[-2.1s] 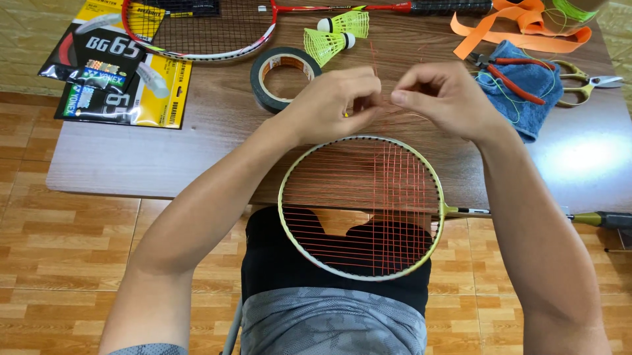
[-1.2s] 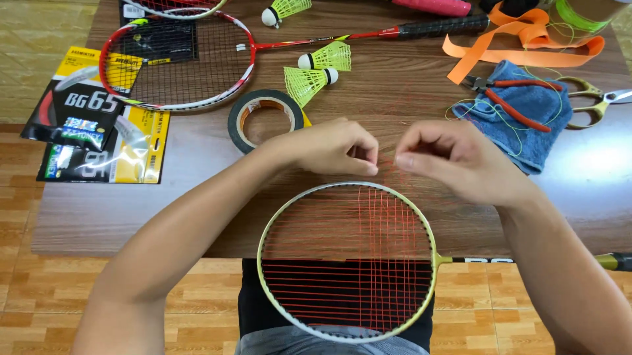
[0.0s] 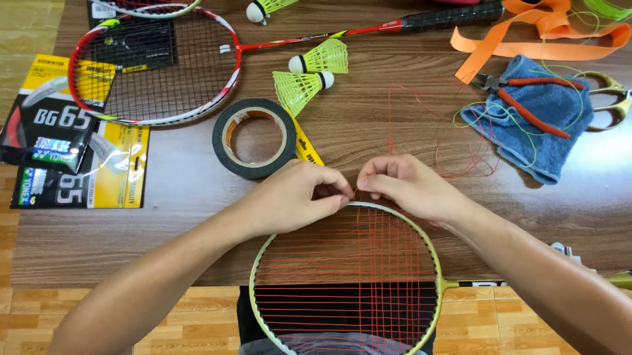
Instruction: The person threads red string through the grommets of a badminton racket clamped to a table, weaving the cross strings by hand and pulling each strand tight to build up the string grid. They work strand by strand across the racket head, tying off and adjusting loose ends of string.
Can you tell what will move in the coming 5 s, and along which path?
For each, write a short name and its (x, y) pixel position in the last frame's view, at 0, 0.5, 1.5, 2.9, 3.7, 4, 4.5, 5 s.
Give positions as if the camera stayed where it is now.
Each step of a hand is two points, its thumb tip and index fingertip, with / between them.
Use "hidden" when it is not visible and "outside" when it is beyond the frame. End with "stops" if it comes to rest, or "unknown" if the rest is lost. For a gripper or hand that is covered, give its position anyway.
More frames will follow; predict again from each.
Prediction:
red racket string: (387, 150) (388, 149) (388, 150) (386, 150) (386, 149) (376, 167) (374, 176) (375, 175)
left hand: (346, 202)/(349, 196) (342, 210)/(343, 202) (338, 222)/(350, 200) (332, 221)/(338, 213) (331, 232)/(328, 225) (339, 235)/(334, 225) (334, 238)/(328, 228) (324, 240)/(314, 231)
right hand: (363, 183)/(360, 191) (359, 186)/(357, 193) (358, 193)/(354, 197) (355, 193)/(350, 197) (356, 196)/(350, 197) (393, 170)/(395, 161) (365, 228)/(362, 222) (352, 240)/(353, 230)

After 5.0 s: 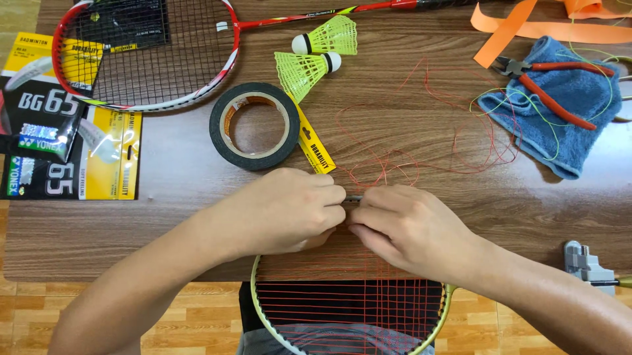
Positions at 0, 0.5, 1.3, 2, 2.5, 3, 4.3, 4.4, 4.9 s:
red racket string: (383, 168) (384, 166) (383, 165) (394, 167) (395, 166) (392, 165) (393, 171) stops
left hand: (328, 235)/(318, 226) (334, 239)/(330, 235) (332, 242)/(331, 237) (343, 241)/(337, 233) (335, 235)/(330, 229) (346, 228)/(335, 226) (346, 237)/(338, 230) (344, 235)/(335, 231) (332, 225)/(330, 228)
right hand: (357, 236)/(359, 226) (369, 229)/(361, 213) (365, 226)/(358, 216) (491, 307)/(495, 304) outside/(452, 349) (374, 266)/(362, 246) (364, 265)/(342, 247) (362, 267)/(340, 247) (362, 259)/(355, 240)

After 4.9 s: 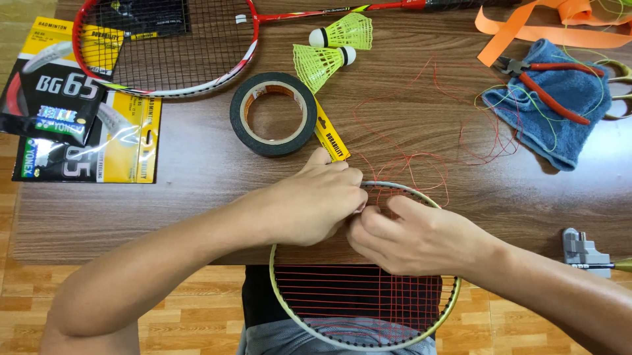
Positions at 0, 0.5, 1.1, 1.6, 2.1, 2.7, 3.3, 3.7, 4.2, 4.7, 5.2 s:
red racket string: (407, 160) (406, 157) (405, 157) (401, 154) (402, 154) (405, 157) (395, 166) (394, 164) (399, 176) (397, 171) (402, 174)
left hand: (343, 211)/(341, 215) (354, 221)/(343, 220) (349, 219)/(342, 220) (340, 215)/(335, 219) (344, 215)/(336, 216) (361, 248)/(361, 239) (358, 237)/(344, 228) (354, 240)/(341, 222) (349, 238)/(353, 220) (354, 237)/(352, 228) (357, 242)/(353, 230)
right hand: (374, 243)/(367, 225) (382, 244)/(360, 229) (374, 230)/(375, 221) (376, 247)/(359, 231) (367, 252)/(354, 235) (381, 245)/(383, 237) outside/(493, 351) (402, 291)/(404, 288) (372, 250)/(375, 232) (368, 235)/(365, 214) (355, 228)/(355, 216)

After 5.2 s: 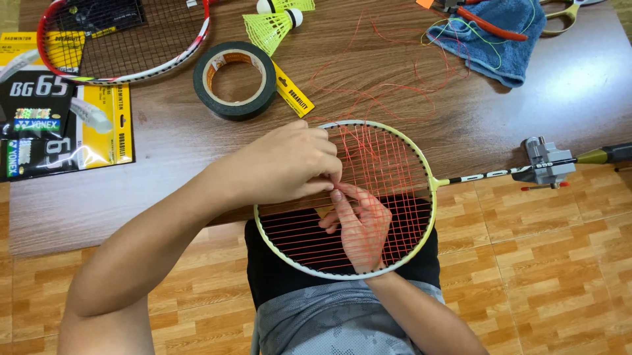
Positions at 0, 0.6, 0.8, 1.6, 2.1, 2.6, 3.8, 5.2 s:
left hand: (331, 194)/(326, 185) (337, 192)/(334, 184) (337, 198)/(333, 189) (334, 188)/(327, 180) (332, 207)/(331, 193) (334, 206)/(328, 195) (338, 194)/(332, 190) (327, 222)/(333, 207)
right hand: (335, 194)/(334, 185) (345, 196)/(344, 183) (350, 199)/(349, 186) (345, 199)/(344, 188) (345, 203)/(342, 198) (348, 201)/(343, 197) (355, 205)/(351, 198) (353, 211)/(349, 207)

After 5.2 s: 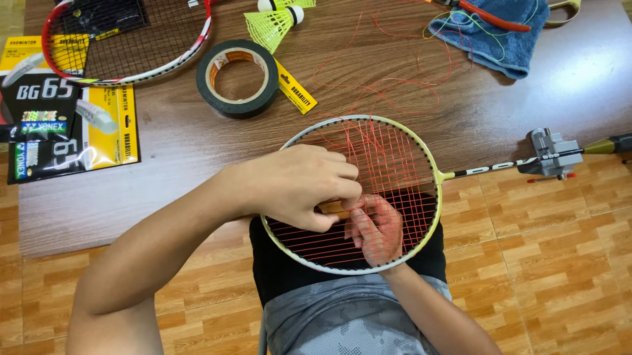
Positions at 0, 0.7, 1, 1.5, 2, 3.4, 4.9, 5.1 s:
left hand: (329, 219)/(334, 204) (349, 216)/(341, 209) (345, 219)/(342, 217) (354, 226)/(354, 222) (362, 225)/(365, 217) (361, 239)/(366, 231) (363, 239)/(358, 238) (363, 238)/(359, 238)
right hand: (356, 210)/(352, 205) (366, 209)/(360, 207) (370, 210)/(363, 208) (358, 219)/(355, 215) (359, 215)/(353, 209) (362, 218)/(357, 211) (366, 225)/(359, 219) (363, 222)/(360, 221)

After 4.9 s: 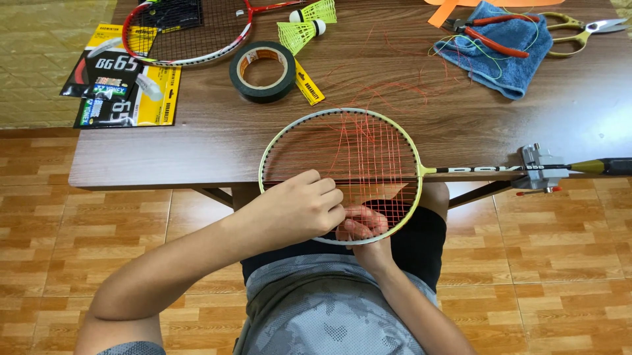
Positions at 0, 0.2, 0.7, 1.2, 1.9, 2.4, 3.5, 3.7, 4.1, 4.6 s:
left hand: (327, 218)/(323, 216) (327, 217)/(323, 216) (331, 224)/(333, 219) (335, 225)/(338, 218) (335, 227)/(332, 220) (336, 229)/(336, 221) (336, 234)/(333, 224) (331, 237)/(334, 229) (332, 232)/(334, 229) (336, 235)/(338, 231)
right hand: (346, 222)/(341, 217) (343, 219)/(342, 219) (345, 220)/(344, 219) (349, 221)/(346, 220) (350, 220)/(347, 219) (344, 222)/(344, 219) (346, 226)/(345, 225) (343, 230)/(341, 232) (343, 232)/(345, 232) (350, 229)/(347, 228)

